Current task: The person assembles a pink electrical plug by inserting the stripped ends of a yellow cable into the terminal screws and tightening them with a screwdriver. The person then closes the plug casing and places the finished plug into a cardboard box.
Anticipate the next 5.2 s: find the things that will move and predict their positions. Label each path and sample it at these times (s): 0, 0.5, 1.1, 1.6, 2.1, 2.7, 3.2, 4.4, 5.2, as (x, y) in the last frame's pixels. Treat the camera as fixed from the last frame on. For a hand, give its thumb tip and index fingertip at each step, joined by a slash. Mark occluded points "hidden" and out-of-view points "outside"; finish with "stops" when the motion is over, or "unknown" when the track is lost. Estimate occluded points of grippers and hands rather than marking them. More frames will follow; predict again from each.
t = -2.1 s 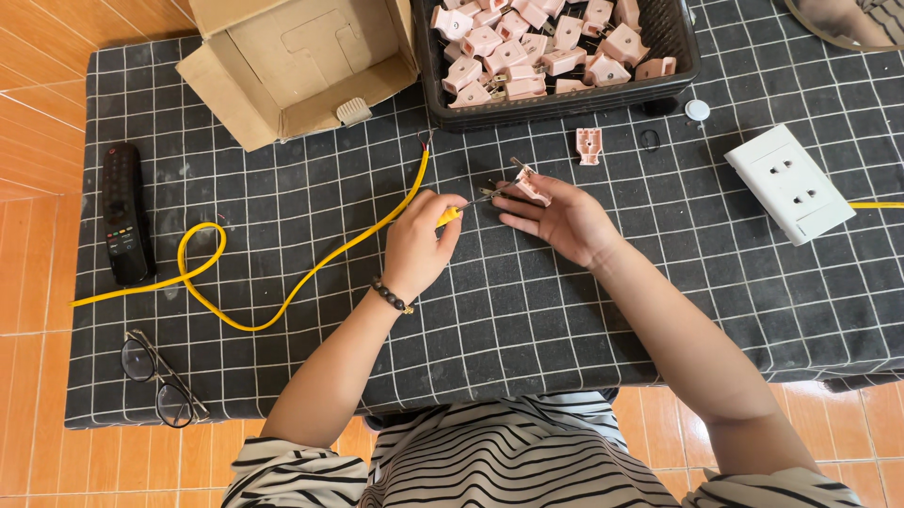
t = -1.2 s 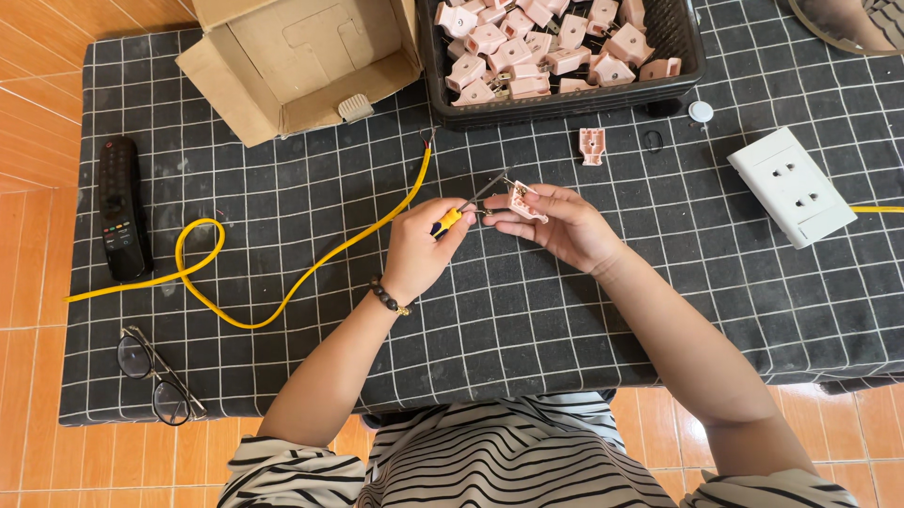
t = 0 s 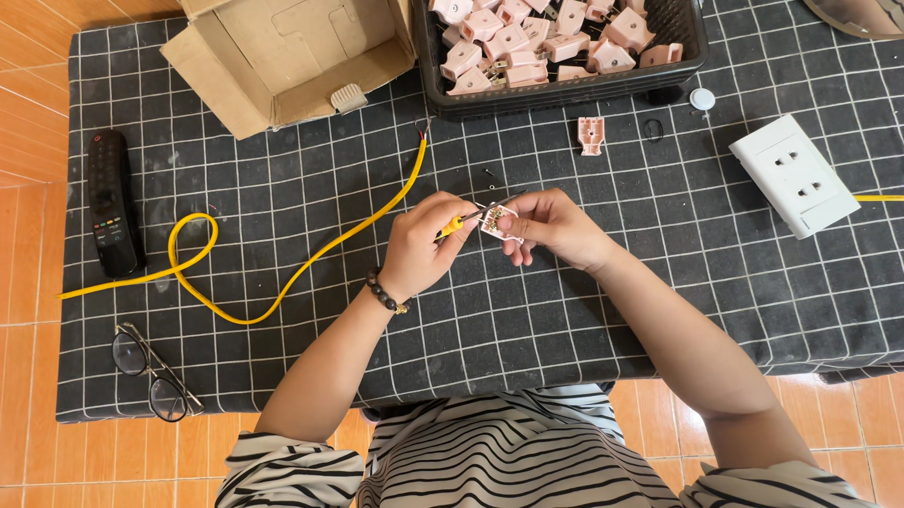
yellow and blue screwdriver: (453, 224) (457, 229) (443, 195) (458, 193) (462, 200) (466, 197) (460, 200) (446, 181) (458, 181)
pink plug half with prongs: (500, 223) (498, 237) (533, 181) (550, 161) (548, 161) (540, 167) (537, 169) (576, 140) (549, 163)
pink plug cover half: (590, 135) (590, 135) (590, 135) (590, 135) (590, 135) (590, 135) (590, 135) (587, 130) (552, 192)
left hand: (472, 219)/(476, 213) (474, 222)/(481, 213) (443, 205)/(432, 194) (455, 207)/(449, 191) (462, 212)/(458, 198) (459, 206)/(460, 200) (460, 204)/(458, 190) (432, 198)/(442, 182) (460, 210)/(462, 187)
right hand: (494, 224)/(494, 235) (489, 250)/(492, 252) (520, 182)/(526, 185) (536, 165)/(546, 169) (532, 165)/(543, 169) (532, 176)/(545, 178) (530, 179)/(542, 180) (568, 145)/(583, 139) (527, 179)/(539, 176)

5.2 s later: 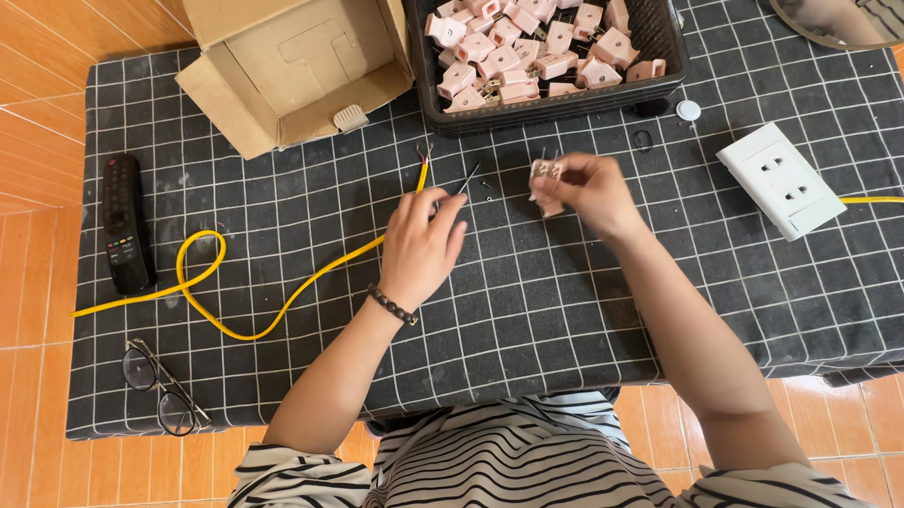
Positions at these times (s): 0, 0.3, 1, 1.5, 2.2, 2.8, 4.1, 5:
pink plug half with prongs: (545, 175) (503, 217) (516, 213) (512, 217) (510, 219) (513, 205) (493, 234) (483, 251)
pink plug cover half: (548, 202) (502, 242) (488, 224) (465, 209) (471, 218) (474, 218) (491, 230) (483, 249)
left hand: (461, 221)/(462, 199) (502, 255)/(484, 203) (499, 252)/(481, 207) (471, 231)/(462, 185) (488, 240)/(470, 194) (488, 236)/(475, 198) (495, 250)/(499, 230) (490, 252)/(462, 269)
right hand: (524, 191)/(536, 187) (493, 225)/(490, 214) (495, 214)/(490, 213) (502, 219)/(496, 225) (498, 217)/(491, 219) (504, 205)/(494, 197) (485, 248)/(472, 230) (482, 276)/(466, 215)

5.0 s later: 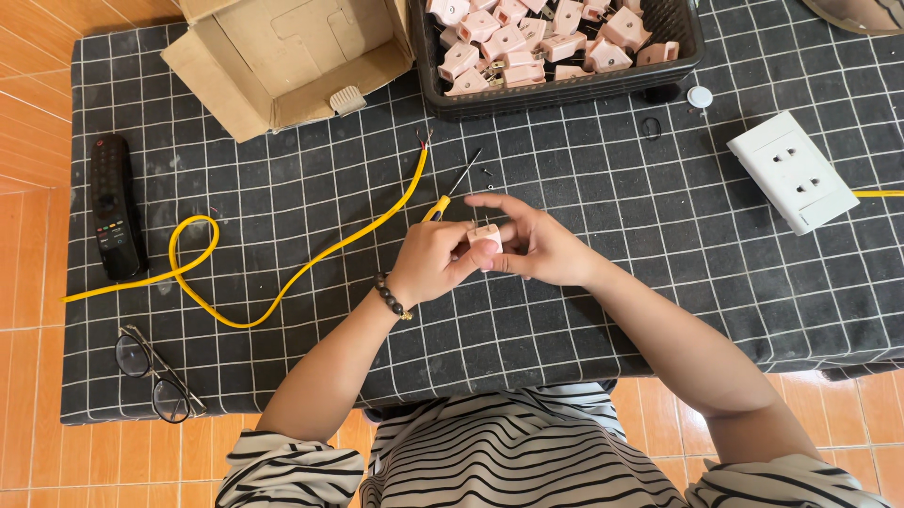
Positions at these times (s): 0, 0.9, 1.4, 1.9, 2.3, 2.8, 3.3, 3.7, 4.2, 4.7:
pink plug half with prongs: (484, 240) (458, 215) (458, 216) (463, 218) (471, 218) stops
pink plug cover half: (484, 238) (459, 216) (460, 218) (465, 220) (472, 218) stops
small dark screw: (486, 172) (496, 178) (501, 181) (499, 186) (495, 218) (486, 226) (483, 227) (484, 229) (482, 229) hidden
left hand: (492, 241)/(463, 259) (448, 199)/(450, 237) (453, 203)/(454, 235) (458, 205)/(454, 239) (459, 199)/(454, 242) (477, 213)/(461, 250) (480, 214)/(463, 252) (480, 213)/(463, 252) (477, 214)/(461, 252) (472, 208)/(457, 247)
right hand: (483, 266)/(467, 202) (502, 185)/(486, 161) (500, 182)/(503, 177) (503, 191)/(504, 181) (499, 214)/(500, 208) (491, 223)/(490, 223) (486, 228)/(484, 228) stops

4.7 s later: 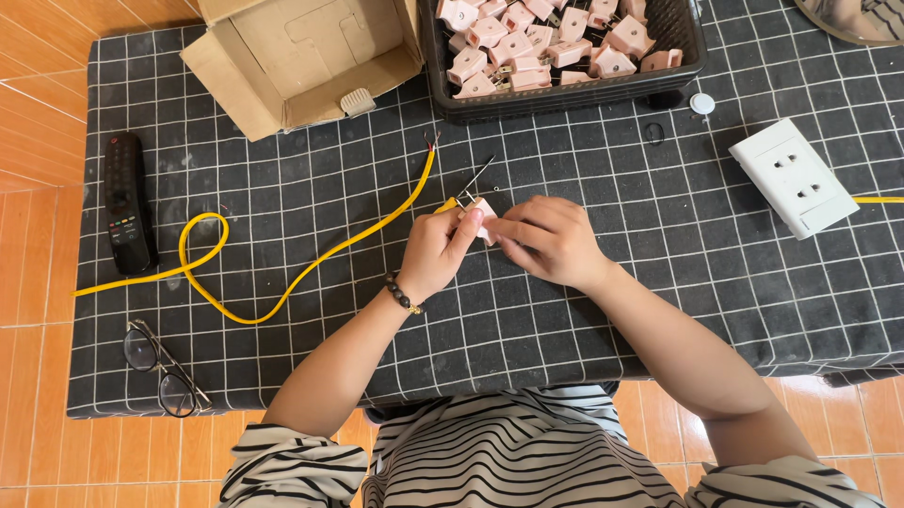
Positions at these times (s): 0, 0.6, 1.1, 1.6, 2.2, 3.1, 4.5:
yellow and blue screwdriver: (451, 203) (451, 203) (451, 203) (451, 203) (451, 203) (451, 203) (475, 217)
pink plug half with prongs: (483, 220) (475, 213) (476, 215) (478, 216) (482, 224) (496, 242) (554, 149)
pink plug cover half: (484, 220) (476, 215) (478, 215) (480, 216) (484, 224) (496, 243) (556, 149)
left hand: (478, 206)/(463, 245) (461, 197)/(455, 242) (465, 197)/(455, 241) (468, 200)/(456, 243) (474, 210)/(458, 250) (488, 225)/(464, 260) (455, 217)/(470, 193)
right hand: (495, 232)/(489, 230) (509, 208)/(496, 189) (495, 228)/(489, 197) (505, 209)/(506, 200) (500, 203)/(504, 202) (497, 229)/(487, 237) (550, 157)/(544, 149)

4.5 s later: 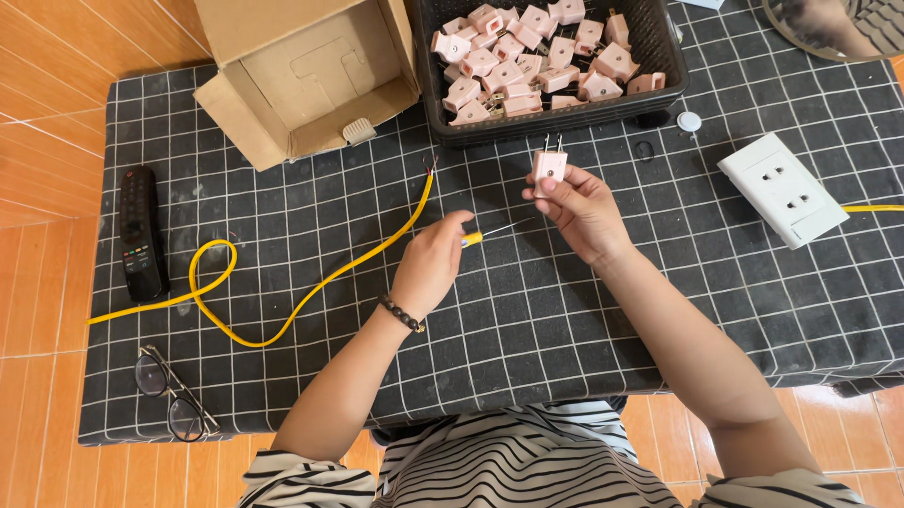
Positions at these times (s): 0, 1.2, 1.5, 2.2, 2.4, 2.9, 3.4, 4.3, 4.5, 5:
yellow and blue screwdriver: (473, 238) (469, 229) (468, 230) (464, 224) stops
pink plug half with prongs: (548, 171) (541, 179) (539, 179) stops
pink plug cover half: (549, 171) (541, 180) (537, 180) (530, 188) stops
left hand: (455, 238)/(469, 214) (474, 235)/(468, 225) (476, 236)/(468, 223) (469, 228)/(467, 216) (468, 226)/(473, 221) (471, 229)/(474, 217) (462, 226)/(464, 209) stops
right hand: (544, 178)/(539, 171) (530, 194)/(541, 180) stops

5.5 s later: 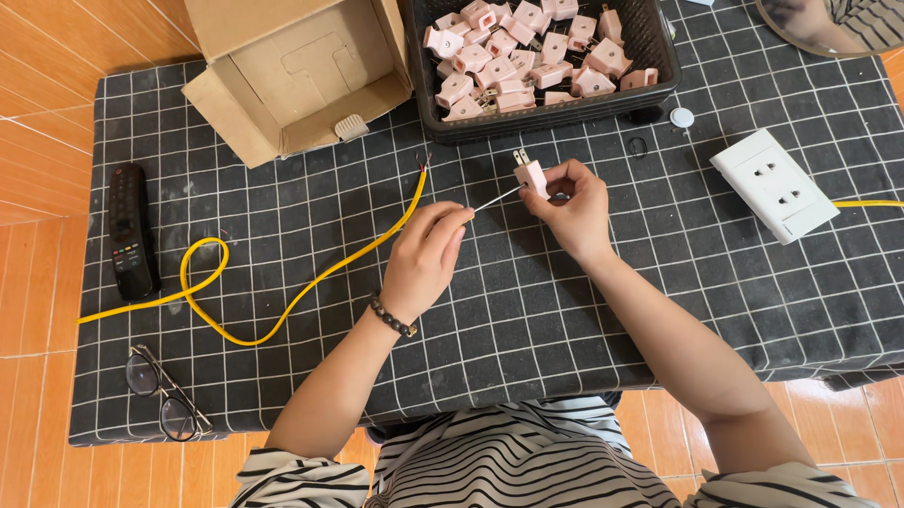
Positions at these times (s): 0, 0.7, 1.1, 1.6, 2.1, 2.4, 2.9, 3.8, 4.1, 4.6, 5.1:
yellow and blue screwdriver: (469, 213) (466, 215) (474, 211) (467, 218) (449, 217) (404, 260) (369, 292) (424, 263) (451, 201) (475, 225) (481, 226)
pink plug half with prongs: (534, 179) (536, 178) (534, 177) (535, 178) (543, 167) (535, 171) (528, 178) (532, 172) (548, 157) (544, 162) (538, 169)
pink plug cover half: (528, 181) (530, 179) (528, 179) (529, 180) (540, 170) (532, 173) (526, 180) (532, 173) (548, 158) (545, 163) (536, 171)
left hand: (461, 226)/(471, 207) (463, 227)/(469, 196) (463, 228)/(477, 203) (457, 225)/(455, 192) (433, 210)/(446, 209) (406, 203)/(419, 240) (411, 239)/(402, 281) (415, 204)/(437, 237) (437, 209)/(452, 213) (477, 238)/(476, 214) (474, 240)/(482, 225)
right hand: (522, 192)/(541, 179) (523, 190)/(541, 180) (522, 190)/(541, 180) (523, 191)/(541, 181) (531, 181)/(550, 171) (522, 186)/(541, 175) (517, 192)/(536, 180) (524, 182)/(529, 175) (543, 172)/(541, 163) (538, 177)/(541, 167) (526, 187)/(540, 172)

